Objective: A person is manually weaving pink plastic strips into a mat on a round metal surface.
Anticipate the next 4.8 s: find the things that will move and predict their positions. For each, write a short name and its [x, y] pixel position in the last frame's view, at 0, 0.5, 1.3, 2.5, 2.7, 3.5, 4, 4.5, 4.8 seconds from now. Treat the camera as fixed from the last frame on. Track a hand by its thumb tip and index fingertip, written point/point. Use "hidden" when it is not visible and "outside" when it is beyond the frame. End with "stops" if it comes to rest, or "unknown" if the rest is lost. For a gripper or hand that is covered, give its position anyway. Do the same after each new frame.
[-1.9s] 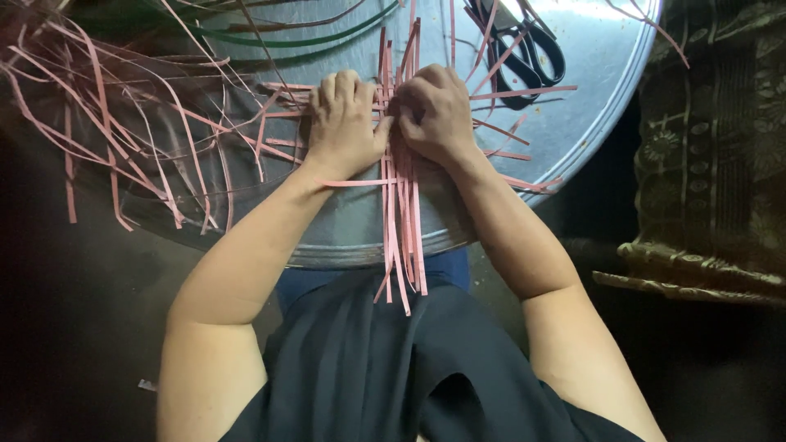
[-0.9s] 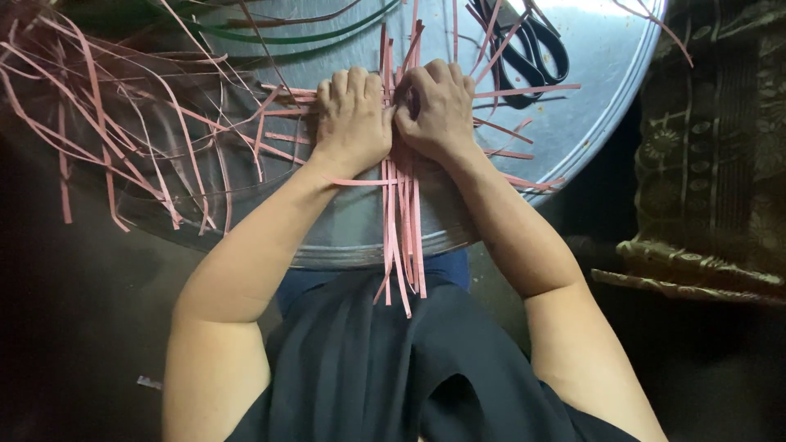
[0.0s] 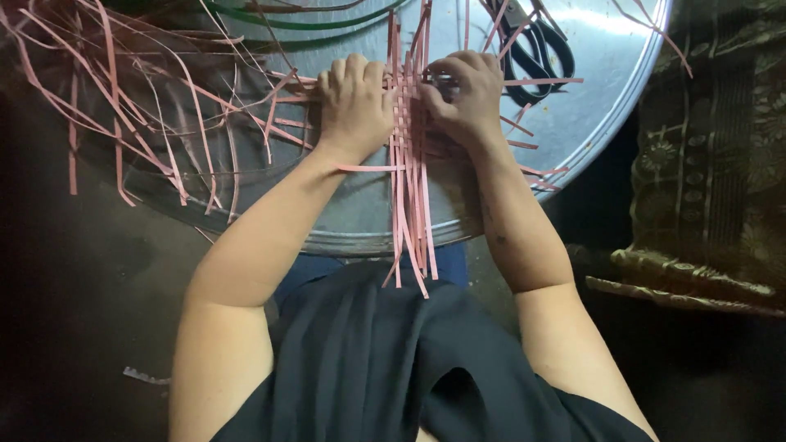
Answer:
woven pink strip mat: [407, 110] [404, 112] [407, 111] [408, 107] [407, 107] [410, 107] [415, 113] [423, 109] [438, 119]
left hand: [395, 88]/[380, 81] [366, 114]/[371, 141] [382, 169]/[389, 151] [385, 151]/[404, 147] [389, 150]/[404, 149] [392, 145]/[404, 129] [416, 158]/[415, 142] [410, 75]/[387, 72] [416, 92]/[406, 87]
right hand: [423, 84]/[430, 74] [419, 87]/[426, 77] [431, 97]/[434, 97] [424, 157]/[418, 155] [429, 155]/[420, 154] [469, 137]/[465, 126] [485, 180]/[482, 159] [464, 192]/[482, 143] [472, 190]/[492, 136]

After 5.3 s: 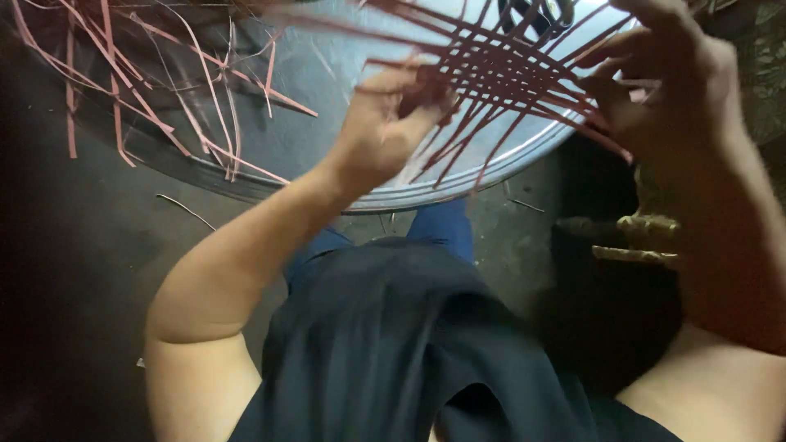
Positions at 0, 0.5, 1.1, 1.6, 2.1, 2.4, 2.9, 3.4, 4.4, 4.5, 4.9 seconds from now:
woven pink strip mat: [497, 71] [385, 84] [371, 80] [376, 85] [379, 82] [386, 77] [388, 77] [391, 85] [393, 84] [395, 87] [397, 92]
single pink plastic strip: hidden hidden hidden hidden [349, 189] [349, 189] [349, 189] [350, 180] [661, 1] [636, 2] [457, 50]
left hand: [449, 99]/[458, 86] [375, 108]/[380, 98] [357, 98]/[336, 129] [376, 117]/[369, 87] [378, 86]/[368, 67] [381, 90]/[370, 72] [384, 92]/[372, 76] [384, 84]/[373, 72] [379, 80]/[372, 69] [382, 86]/[374, 72] [416, 46]/[424, 40]
right hand: [598, 74]/[607, 6] [427, 69]/[430, 24] [379, 106]/[386, 46] [382, 133]/[379, 72] [387, 91]/[392, 63] [389, 88]/[397, 69] [395, 80]/[398, 62] [356, 217]/[334, 214] [577, 65]/[596, 34] [578, 52]/[615, 1] [492, 73]/[481, 48]

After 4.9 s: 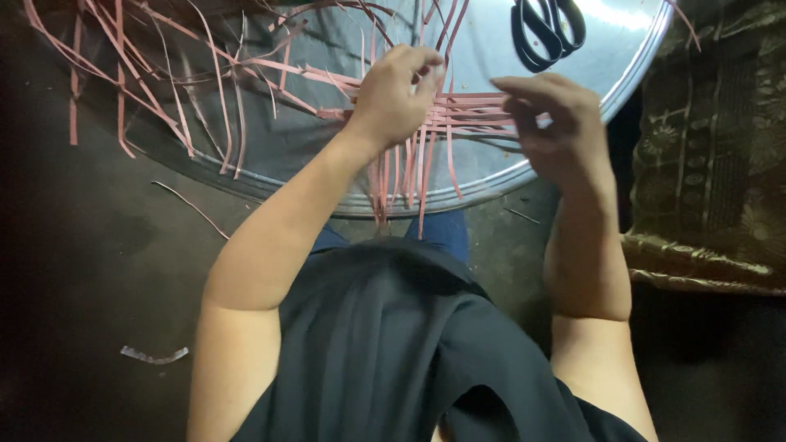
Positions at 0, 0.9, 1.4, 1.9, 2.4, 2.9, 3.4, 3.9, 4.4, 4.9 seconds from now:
woven pink strip mat: [411, 114] [414, 88] [411, 84] [410, 90] [408, 95] [405, 102] stops
single pink plastic strip: [473, 76] outside outside [471, 49] [469, 48] [473, 81] [475, 64] [461, 43] [469, 82] [464, 71]
left hand: [433, 72]/[442, 65] outside outside [425, 15]/[430, 12] [426, 25]/[434, 12] [425, 44]/[426, 40] [442, 54]/[427, 59] [434, 55]/[431, 54] [436, 56]/[425, 59] [429, 62]/[430, 54]
right hand: [508, 105]/[499, 81] [425, 22]/[411, 5] [468, 1]/outside [521, 73]/[507, 54] [508, 66]/[494, 51] [502, 83]/[498, 85] [489, 63]/[486, 64] [466, 45]/[462, 50] [482, 78]/[480, 79] [485, 72]/[467, 67]

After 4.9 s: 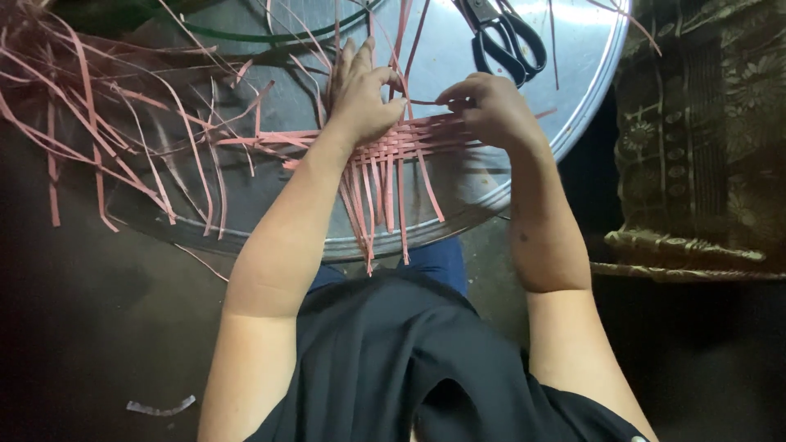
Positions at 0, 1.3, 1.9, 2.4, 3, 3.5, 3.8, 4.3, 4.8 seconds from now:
single pink plastic strip: [437, 103] [432, 106] [434, 109] [431, 109] [431, 108] [425, 106] [422, 102] [427, 106] [419, 103]
right hand: [457, 106]/[439, 102] [443, 114]/[437, 106] [448, 114]/[438, 108] [453, 111]/[438, 109] [450, 108]/[435, 107] [440, 104]/[431, 107] [424, 114]/[429, 102] [449, 103]/[437, 102] [430, 102]/[426, 103]

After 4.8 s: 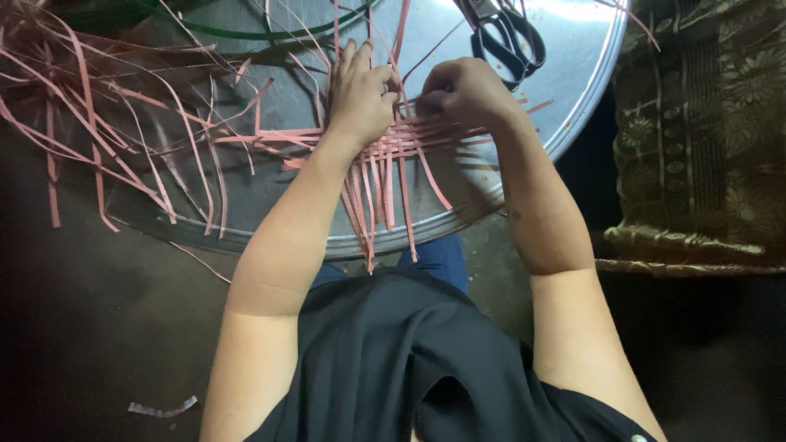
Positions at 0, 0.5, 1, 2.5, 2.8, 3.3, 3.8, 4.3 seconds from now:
single pink plastic strip: [418, 99] [417, 97] [413, 103] [425, 92] [410, 96] [399, 93] [446, 100] [450, 97]
left hand: [395, 94]/[398, 92] [386, 78]/[386, 68] [392, 83]/[390, 87] [372, 62]/[384, 49] [349, 44]/[357, 30] [346, 43]/[354, 31] [381, 65]/[371, 63] [366, 84]/[344, 68]
right hand: [429, 98]/[424, 99] [425, 95]/[421, 95] [418, 99]/[423, 102] [436, 93]/[431, 86] [423, 102]/[420, 97] [408, 85]/[404, 74] [384, 99]/[383, 101] [389, 99]/[389, 99]

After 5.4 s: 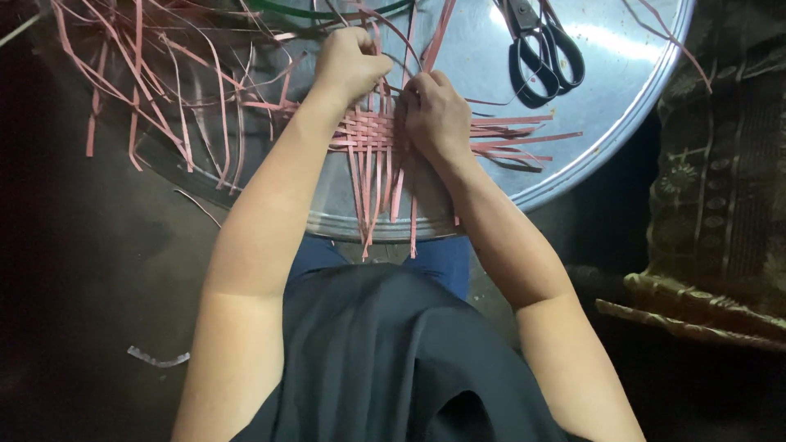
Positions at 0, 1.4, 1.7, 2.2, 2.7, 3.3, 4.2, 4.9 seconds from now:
left hand: [383, 68]/[375, 68] [388, 81]/[391, 76] [379, 82]/[392, 76] [377, 89]/[388, 75] [371, 87]/[388, 75] [376, 84]/[399, 77] [380, 83]/[387, 72] [378, 96]/[386, 73]
right hand: [411, 91]/[411, 96] [409, 92]/[406, 102] [407, 94]/[405, 102] [408, 95]/[405, 100] [406, 97]/[404, 103] [406, 98]/[403, 100] [401, 96]/[400, 99] [393, 97]/[396, 97]

